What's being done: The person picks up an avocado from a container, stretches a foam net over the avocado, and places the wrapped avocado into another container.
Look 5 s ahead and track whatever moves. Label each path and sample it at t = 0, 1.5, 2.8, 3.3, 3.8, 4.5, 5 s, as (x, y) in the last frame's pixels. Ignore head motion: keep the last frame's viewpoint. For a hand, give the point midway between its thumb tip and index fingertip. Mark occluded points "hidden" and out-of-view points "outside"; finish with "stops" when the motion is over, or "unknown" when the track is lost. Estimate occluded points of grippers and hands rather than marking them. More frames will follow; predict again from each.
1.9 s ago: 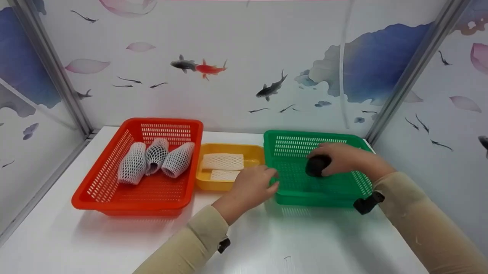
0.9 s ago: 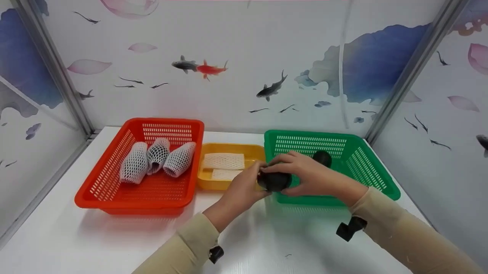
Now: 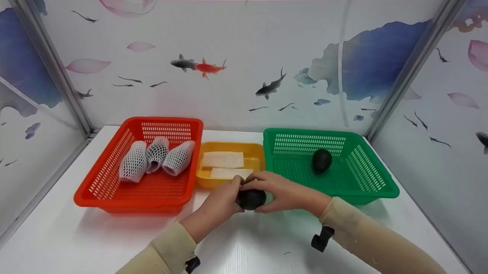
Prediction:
dark avocado: (251, 198) (238, 201) (235, 206) (233, 209) stops
left hand: (250, 196) (237, 191) (234, 196) (234, 195) (235, 192) (234, 174) (237, 171)
right hand: (251, 200) (243, 201) (240, 208) (240, 209) (237, 210) (240, 179) (244, 172)

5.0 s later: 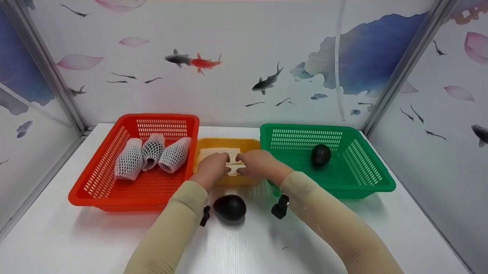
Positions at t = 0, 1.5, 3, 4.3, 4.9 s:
white foam net sleeve: (231, 170) (231, 170) (232, 162) (220, 173) (222, 173)
left hand: (234, 167) (226, 167) (231, 166) (214, 177) (217, 178)
right hand: (241, 168) (241, 167) (240, 163) (244, 201) (235, 208)

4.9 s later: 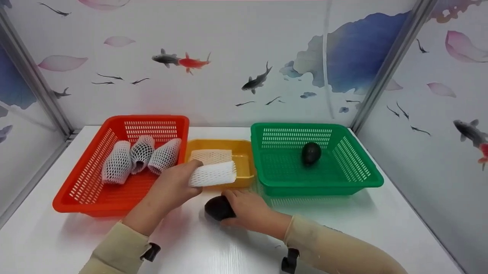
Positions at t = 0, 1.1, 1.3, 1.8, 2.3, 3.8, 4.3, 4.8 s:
dark avocado: (220, 208) (253, 199) (262, 195) (267, 192) (260, 194) (239, 188) stops
white foam net sleeve: (213, 174) (215, 174) (217, 178) (222, 187) (230, 192) (230, 188) stops
left hand: (208, 179) (210, 181) (212, 181) (214, 187) (221, 189) (230, 188) (233, 187) (238, 187)
right hand: (227, 208) (261, 197) (271, 193) (277, 189) (267, 192) (256, 188) (253, 191) (251, 190)

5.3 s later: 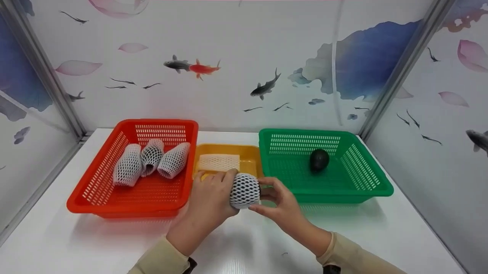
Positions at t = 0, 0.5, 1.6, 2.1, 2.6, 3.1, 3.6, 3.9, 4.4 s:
dark avocado: (244, 191) (244, 191) (253, 177) (247, 179) (251, 178) (243, 171) (245, 169) (254, 169) (262, 168)
white foam net sleeve: (242, 190) (242, 190) (253, 168) (246, 171) (251, 170) (243, 164) (245, 162) (254, 160) (262, 160)
left hand: (243, 191) (241, 191) (248, 172) (252, 172) (257, 175) (249, 168) (247, 162) (245, 158) (248, 163)
right hand: (256, 193) (260, 193) (267, 184) (258, 186) (259, 187) (260, 183) (263, 180) (270, 173) (272, 170)

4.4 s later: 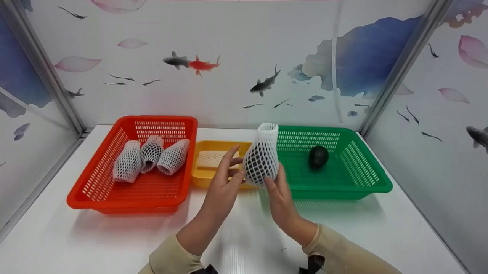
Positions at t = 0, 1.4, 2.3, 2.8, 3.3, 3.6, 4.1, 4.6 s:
dark avocado: (261, 164) (179, 162) (163, 164) (154, 170) (155, 177) (155, 181) stops
white foam net sleeve: (262, 156) (182, 155) (169, 163) (158, 170) (160, 177) (160, 181) stops
left hand: (247, 159) (186, 163) (167, 166) (157, 168) unknown
right hand: (271, 166) (203, 188) (170, 210) (172, 211) (170, 211) (170, 209) (170, 209) (188, 190)

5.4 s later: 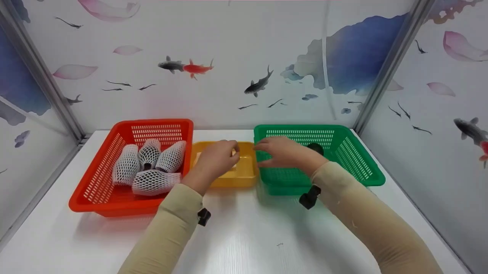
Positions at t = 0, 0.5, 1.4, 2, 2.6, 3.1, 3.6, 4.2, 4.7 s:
dark avocado: (314, 151) (314, 151) (312, 153) (313, 150) (309, 150) (306, 153) (304, 148) (300, 142) (294, 142)
green plastic basket: (314, 160) (314, 160) (314, 160) (314, 160) (314, 160) (314, 159) (313, 156) (315, 152) (314, 150)
left hand: (244, 156) (277, 188) (287, 188) (286, 189) (285, 189) (286, 189) (287, 185) (287, 182) (285, 156)
right hand: (259, 159) (287, 148) (309, 150) (310, 152) (312, 154) (310, 160) unknown

